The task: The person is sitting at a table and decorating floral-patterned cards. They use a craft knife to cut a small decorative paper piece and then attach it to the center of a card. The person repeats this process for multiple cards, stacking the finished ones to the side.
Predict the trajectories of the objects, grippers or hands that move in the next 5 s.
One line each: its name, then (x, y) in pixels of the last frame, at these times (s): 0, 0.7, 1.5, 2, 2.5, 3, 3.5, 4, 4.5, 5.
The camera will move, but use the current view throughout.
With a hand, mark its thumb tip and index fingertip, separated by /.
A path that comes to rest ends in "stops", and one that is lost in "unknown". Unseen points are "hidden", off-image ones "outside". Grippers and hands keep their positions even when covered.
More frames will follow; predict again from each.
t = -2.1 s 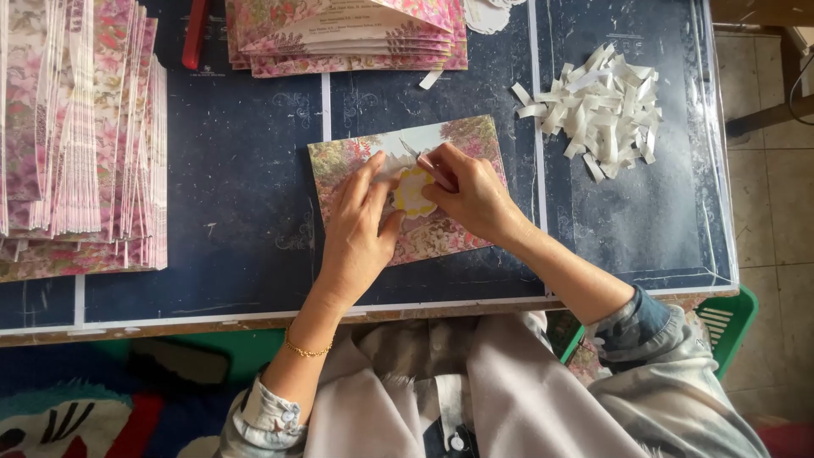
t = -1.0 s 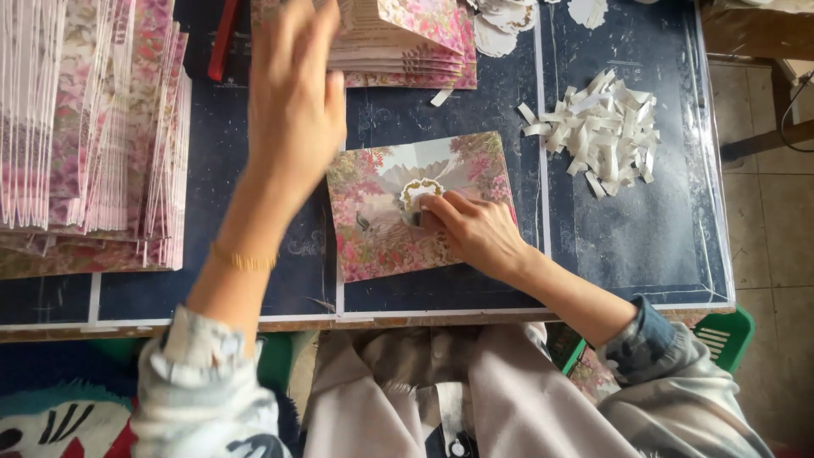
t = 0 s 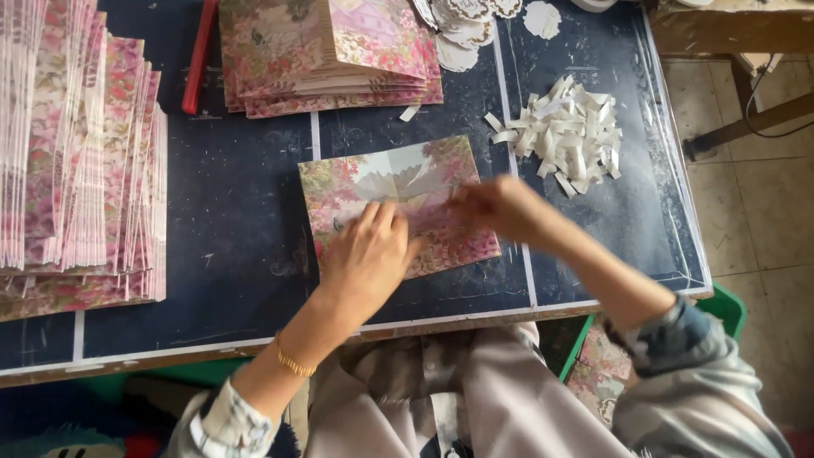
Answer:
craft knife: (458, 204) hidden hidden hidden hidden (470, 92) (409, 139) (483, 102) (466, 81) (434, 101)
floral gatefold card: (399, 207) (401, 215) (402, 216) (401, 214) (402, 215) (400, 225) stops
gold-bordered paper label: hidden hidden hidden hidden outside (427, 117) (383, 156) (434, 116) (427, 79) (414, 144)
left hand: (422, 249)/(395, 230) (423, 169)/(405, 187) (419, 166)/(404, 180) (418, 164)/(404, 180) (408, 154)/(400, 164) (427, 156)/(406, 118) (384, 199)/(348, 138) (431, 151)/(409, 157) (388, 179)/(376, 110) (410, 160)/(407, 147)
right hand: (460, 217)/(470, 215) (433, 16)/(448, 34) (405, 22)/(428, 9) (404, 10)/(432, 10) outside/(484, 2) (449, 105)/(448, 126) (402, 161)/(398, 168) (461, 120)/(463, 139) (448, 94)/(440, 93) (439, 131)/(447, 134)

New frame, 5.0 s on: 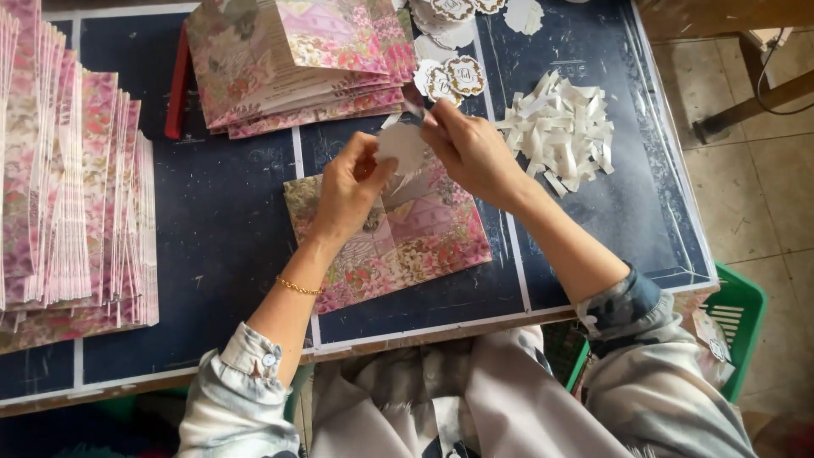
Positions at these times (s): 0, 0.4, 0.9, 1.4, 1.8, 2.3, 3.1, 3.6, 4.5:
craft knife: (418, 104) (388, 148) (520, 94) (405, 156) (454, 163) (424, 177) (414, 186) stops
gold-bordered paper label: (402, 149) (374, 137) (381, 138) (387, 155) (424, 184) (397, 209) stops
left hand: (399, 164)/(395, 152) (378, 145)/(379, 154) (370, 148)/(378, 162) (369, 145)/(398, 158) (370, 226)/(351, 184) (370, 229)/(360, 190) (386, 230)/(356, 190) stops
right hand: (425, 134)/(435, 136) (396, 163)/(382, 119) (510, 106)/(531, 122) (417, 153)/(420, 159) (432, 182)/(432, 186) (408, 208)/(413, 193) stops

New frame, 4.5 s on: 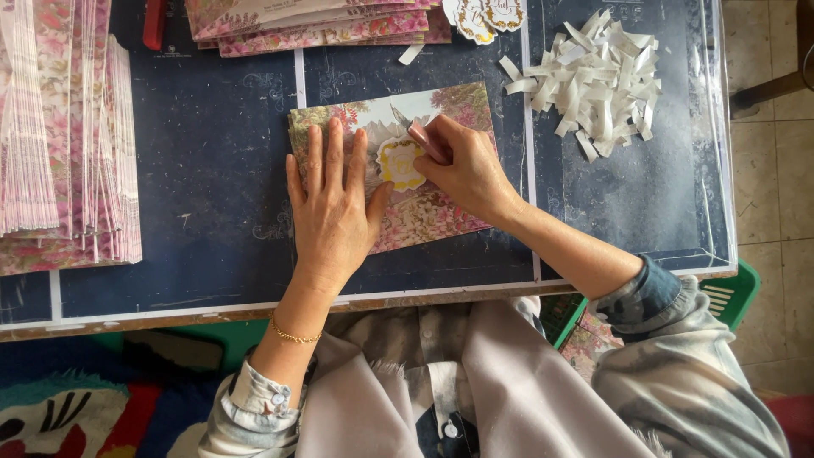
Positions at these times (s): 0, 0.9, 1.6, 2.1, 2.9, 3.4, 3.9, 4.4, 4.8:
craft knife: (421, 136) (407, 187) (423, 178) (435, 171) (492, 47) outside outside outside (554, 2)
floral gatefold card: (307, 9) outside (394, 149) (389, 153) (404, 170) stops
gold-bordered paper label: hidden hidden hidden hidden hidden (432, 24) (422, 32) (407, 41) (404, 39)
left hand: (391, 182)/(364, 135) (282, 7)/outside (363, 184)/(374, 123) (409, 209)/(397, 167) (432, 178)/(419, 160) (409, 83)/(392, 110) (418, 77)/(408, 60) (397, 63)/(399, 86) (399, 65)/(395, 70)
right hand: (422, 165)/(426, 148) (406, 186)/(400, 172) (456, 271)/(434, 269) (434, 182)/(434, 163) (471, 14)/outside outside (484, 5)/(496, 10) (506, 7)/(502, 0) outside

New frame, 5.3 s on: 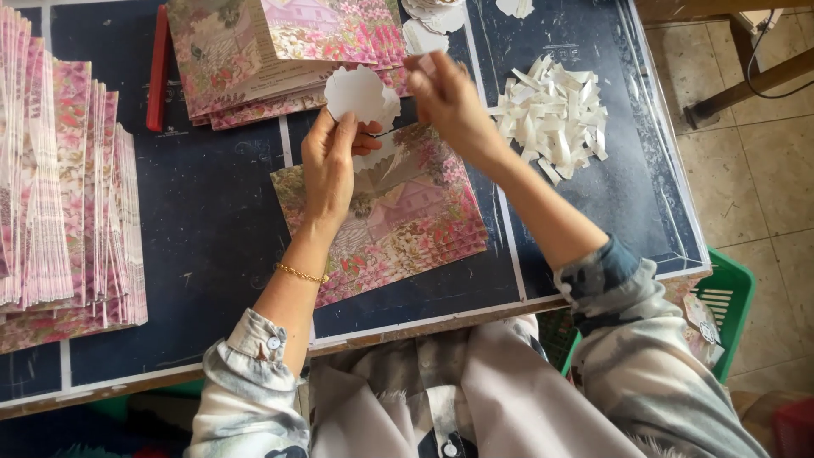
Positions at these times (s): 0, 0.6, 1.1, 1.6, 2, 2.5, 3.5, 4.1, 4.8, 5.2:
craft knife: (425, 66) (389, 76) (464, 62) (438, 119) (401, 171) (401, 172) (394, 171) (382, 221) (468, 215) (517, 139)
floral gatefold card: (280, 43) (280, 43) (280, 43) (280, 43) (280, 43) (280, 43) (280, 43) (286, 69) (370, 195) (375, 210)
gold-bordered paper label: (355, 97) (363, 99) (370, 100) (397, 127) (376, 198) (376, 199) (376, 200) (374, 199) hidden hidden
left hand: (351, 114)/(366, 106) (358, 117)/(378, 118) (360, 119)/(384, 137) (319, 115)/(355, 106) (316, 117)/(342, 103) (337, 218)/(339, 155) (364, 221)/(351, 186) (193, 67)/(212, 40) (347, 236)/(335, 199) (412, 224)/(377, 218)
right hand: (411, 75)/(404, 71) (402, 95)/(386, 59) (461, 74)/(455, 67) (423, 131)/(456, 142) (389, 197)/(405, 184) (391, 201)/(380, 182) (391, 203)/(380, 184) (380, 219)/(376, 197) (465, 241)/(447, 228) (488, 168)/(523, 158)

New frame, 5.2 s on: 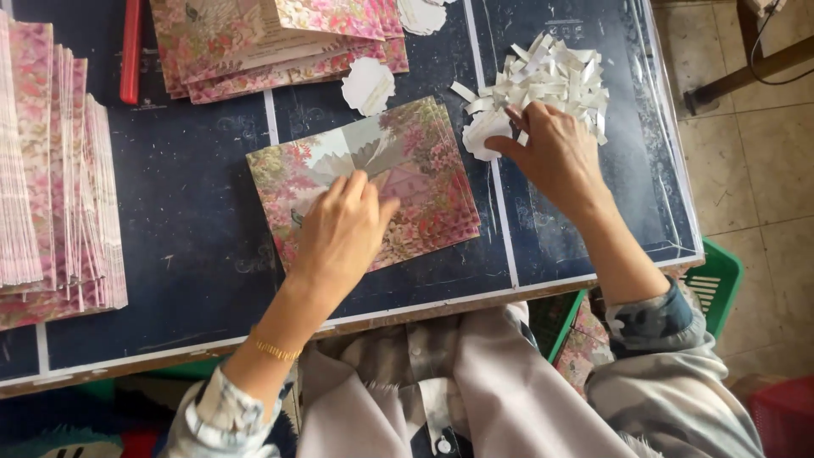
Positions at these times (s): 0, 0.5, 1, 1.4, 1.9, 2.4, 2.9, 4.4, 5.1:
craft knife: (516, 118) (528, 85) (435, 158) (540, 80) (444, 108) (404, 139) (393, 148) (371, 211) (420, 181)
floral gatefold card: (273, 23) (273, 23) (273, 23) (273, 23) (273, 23) (273, 23) (273, 23) hidden (365, 191)
gold-bordered paper label: (487, 134) (473, 110) (423, 118) (421, 124) (406, 122) (379, 167) (370, 178) (367, 182) hidden
left hand: (404, 207)/(367, 199) (435, 150)/(420, 154) (407, 135)/(403, 160) (404, 133)/(395, 166) (330, 95)/(363, 127) (327, 183)/(316, 147) (334, 175)/(325, 143) unknown
right hand: (485, 148)/(521, 139) (494, 119)/(508, 123) (446, 150)/(416, 113) (529, 86)/(527, 84) (421, 129)/(449, 144) (391, 165)/(417, 170) (380, 175)/(380, 154) (373, 205)/(370, 174) (424, 186)/(438, 192)

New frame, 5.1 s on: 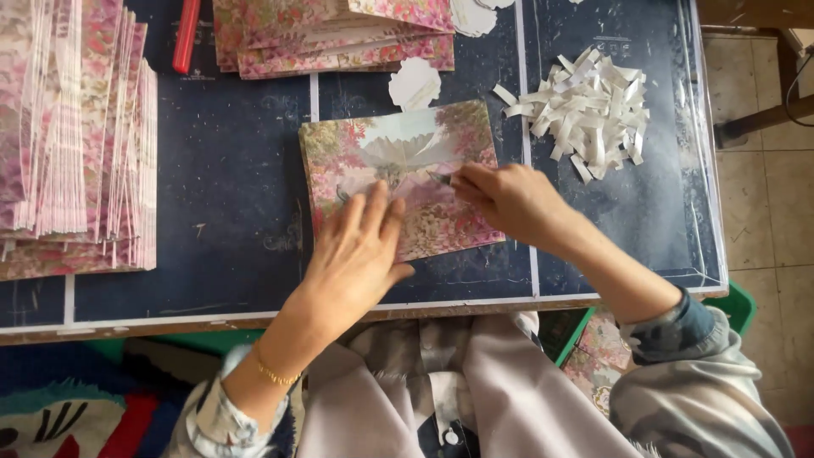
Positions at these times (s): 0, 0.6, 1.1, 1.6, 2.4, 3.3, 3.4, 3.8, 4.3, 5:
craft knife: (453, 182) (433, 64) (425, 109) (435, 126) (412, 145) (443, 145) (446, 137) (442, 144) (433, 146) (405, 222)
gold-bordered paper label: (415, 84) (420, 77) (418, 82) (428, 95) (415, 112) (409, 172) (412, 167) (407, 172) stops
left hand: (402, 258)/(395, 190) (404, 107)/(393, 91) (414, 106)/(411, 122) (423, 119)/(433, 117) (415, 119)/(422, 144) (379, 141)/(389, 107) (376, 175)/(393, 116) (377, 197)/(388, 120) (385, 191)/(384, 119) (299, 14)/outside
right hand: (457, 187)/(469, 194) (438, 72)/(460, 84) (436, 123)/(430, 79) (450, 123)/(441, 81) (431, 141)/(438, 138) (425, 169)/(450, 160) (422, 169)/(425, 150) (422, 173)/(422, 154) (427, 172)/(419, 152) (407, 217)/(404, 198)

